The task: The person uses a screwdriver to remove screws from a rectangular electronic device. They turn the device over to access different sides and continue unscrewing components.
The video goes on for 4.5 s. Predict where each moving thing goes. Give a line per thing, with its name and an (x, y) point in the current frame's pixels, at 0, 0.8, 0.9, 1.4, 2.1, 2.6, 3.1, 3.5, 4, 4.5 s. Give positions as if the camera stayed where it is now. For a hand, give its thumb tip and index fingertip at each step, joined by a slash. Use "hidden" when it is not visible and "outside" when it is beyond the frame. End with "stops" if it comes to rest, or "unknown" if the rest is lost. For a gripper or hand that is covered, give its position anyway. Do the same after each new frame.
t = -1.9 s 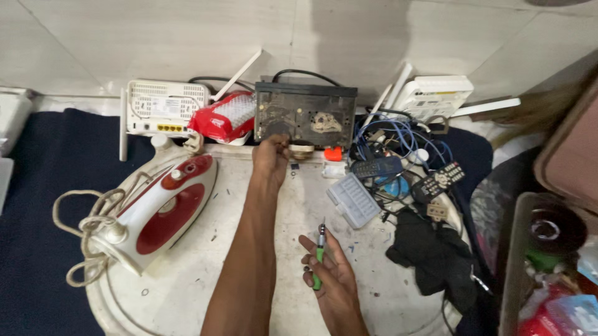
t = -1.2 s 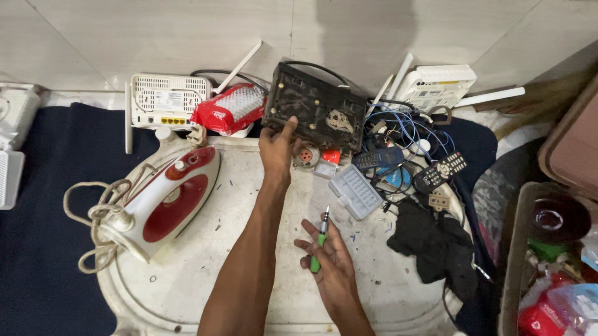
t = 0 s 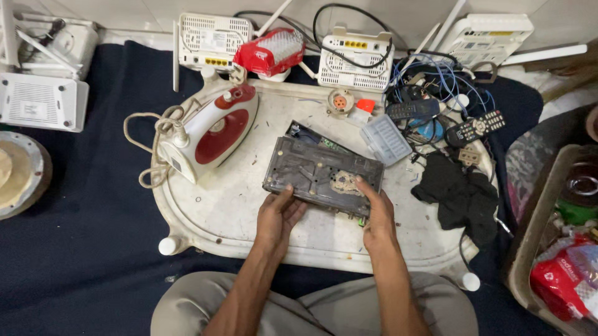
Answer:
green-handled screwdriver: (361, 221) (388, 196) (391, 193) (388, 185) (391, 181) (394, 178) (384, 190) stops
left hand: (287, 187)/(293, 189) (296, 169)/(274, 149) (298, 171)/(274, 151) (298, 169)/(276, 155) (285, 156)/(273, 145) (276, 151)/(267, 141) (274, 146)/(267, 143) (270, 144)/(270, 147) (267, 145)/(268, 140) (266, 151)/(269, 138)
right hand: (359, 182)/(360, 176) (360, 189)/(384, 196) (368, 183)/(394, 178) (365, 178)/(381, 170) (371, 175)/(381, 161) (368, 178)/(384, 154) (380, 170)/(384, 150) (392, 167)/(381, 156) (392, 164)/(376, 155) (381, 168)/(375, 161)

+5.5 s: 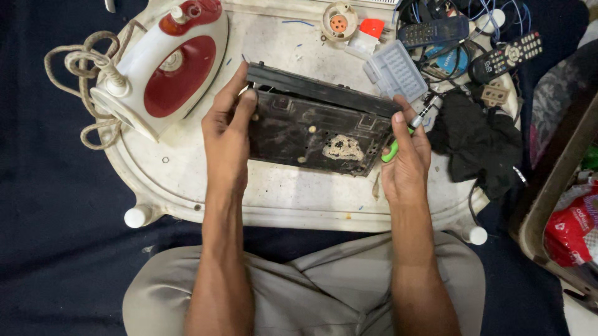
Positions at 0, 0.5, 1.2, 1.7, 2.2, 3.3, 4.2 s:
dark rectangular set-top box: (318, 124) (319, 127) (321, 124) (324, 123) (324, 127) (317, 127) (316, 139)
left hand: (254, 93)/(245, 65) (243, 87)/(243, 82) (245, 90)/(246, 84) (246, 88)/(249, 81) (249, 91)/(248, 87) (237, 87)/(241, 70) (256, 100)/(243, 86)
right hand: (398, 118)/(398, 100) (397, 116)/(398, 95) (400, 114)/(399, 96) (405, 113)/(404, 93) (407, 115)/(403, 95) (400, 120)/(398, 101) (387, 121)/(383, 117)

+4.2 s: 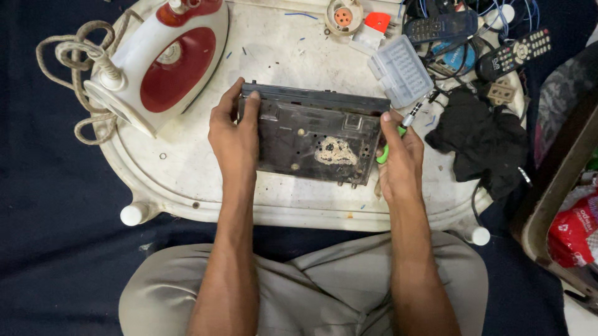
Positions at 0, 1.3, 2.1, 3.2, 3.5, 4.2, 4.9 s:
dark rectangular set-top box: (315, 135) (320, 135) (318, 135) (322, 134) (323, 133) (327, 126) (319, 131)
green-handled screwdriver: (395, 138) (404, 144) (405, 142) (419, 134) (418, 134) (419, 134) (409, 131)
left hand: (253, 94)/(239, 79) (253, 101)/(251, 94) (247, 94)/(249, 100) (242, 94)/(243, 103) (239, 89)/(246, 101) (262, 94)/(248, 88) (270, 105)/(246, 90)
right hand: (387, 117)/(383, 113) (405, 120)/(395, 105) (404, 116)/(397, 105) (402, 119)/(407, 97) (402, 117)/(405, 98) (407, 117)/(413, 93) (390, 117)/(398, 98)

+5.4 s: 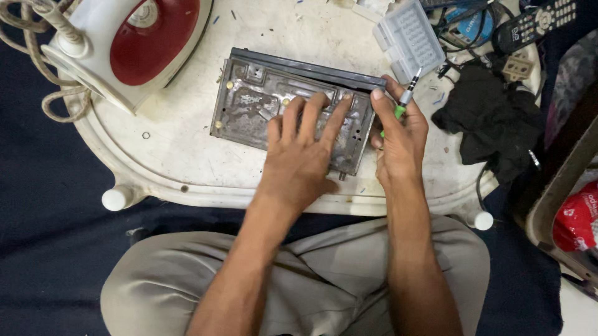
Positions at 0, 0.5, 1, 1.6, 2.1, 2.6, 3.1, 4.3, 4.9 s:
dark rectangular set-top box: (292, 111) (294, 107) (295, 97) (292, 76) (285, 113) (292, 112) stops
green-handled screwdriver: (400, 109) (403, 111) (395, 123) hidden hidden (375, 121) (494, 117) (445, 118) (444, 119)
left hand: (335, 192)/(345, 97) (325, 175)/(347, 122) (355, 156)/(359, 119) (346, 150)/(353, 95) (357, 159)/(354, 106) (357, 159)/(357, 112) stops
right hand: (377, 98)/(384, 82) (383, 95)/(385, 90) (382, 99)/(380, 110) (372, 114)/(361, 145) (358, 119)/(370, 134) (377, 135)/(370, 122) (484, 113)/(512, 97) (446, 111)/(447, 79) (443, 114)/(442, 84)

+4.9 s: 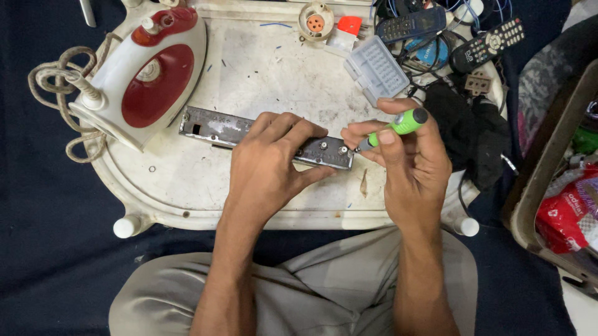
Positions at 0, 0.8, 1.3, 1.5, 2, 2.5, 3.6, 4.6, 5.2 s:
green-handled screwdriver: (389, 132) (381, 134) (388, 133) (389, 132) (367, 132) (378, 127) (347, 107) hidden (332, 108)
left hand: (327, 174)/(321, 135) (326, 173)/(319, 136) (327, 174)/(320, 135) (327, 173)/(320, 136) (330, 173)/(325, 133) (334, 169)/(332, 116) (354, 123)/(344, 78) (382, 146)/(392, 120) (341, 123)/(329, 67)
right hand: (385, 128)/(384, 103) (375, 135)/(376, 110) (385, 129)/(388, 99) (387, 130)/(390, 98) (360, 144)/(353, 110) (371, 140)/(370, 93) (349, 144)/(351, 103) (346, 170)/(356, 131) (340, 172)/(344, 132)

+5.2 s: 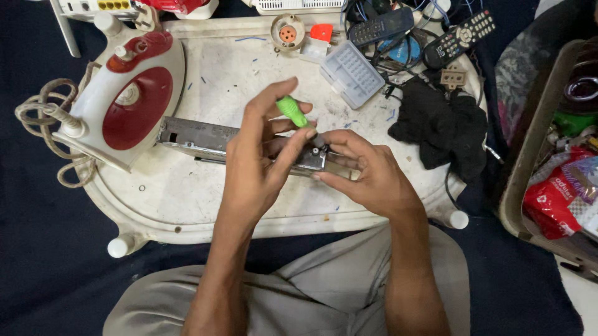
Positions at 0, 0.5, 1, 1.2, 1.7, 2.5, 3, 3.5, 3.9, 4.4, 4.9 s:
green-handled screwdriver: (298, 119) (295, 114) (312, 118) (313, 119) (329, 133) (336, 131) (314, 131) (326, 139) (324, 134) (322, 143) (317, 141)
left hand: (309, 132)/(290, 80) (307, 128)/(282, 78) (320, 132)/(309, 86) (319, 134)/(311, 89) (324, 153)/(331, 97) (333, 152)/(329, 117) (325, 145)/(316, 130) (326, 158)/(330, 130) (326, 157)/(332, 135) (326, 166)/(333, 141) (319, 158)/(325, 127)
right hand: (319, 178)/(320, 139) (320, 179)/(320, 139) (319, 179)/(319, 138) (319, 178)/(320, 140) (319, 177)/(326, 154) (319, 176)/(324, 148) (311, 182)/(318, 129) (317, 181)/(320, 152) (310, 183)/(315, 152) (320, 167)/(324, 149) (321, 168)/(319, 154)

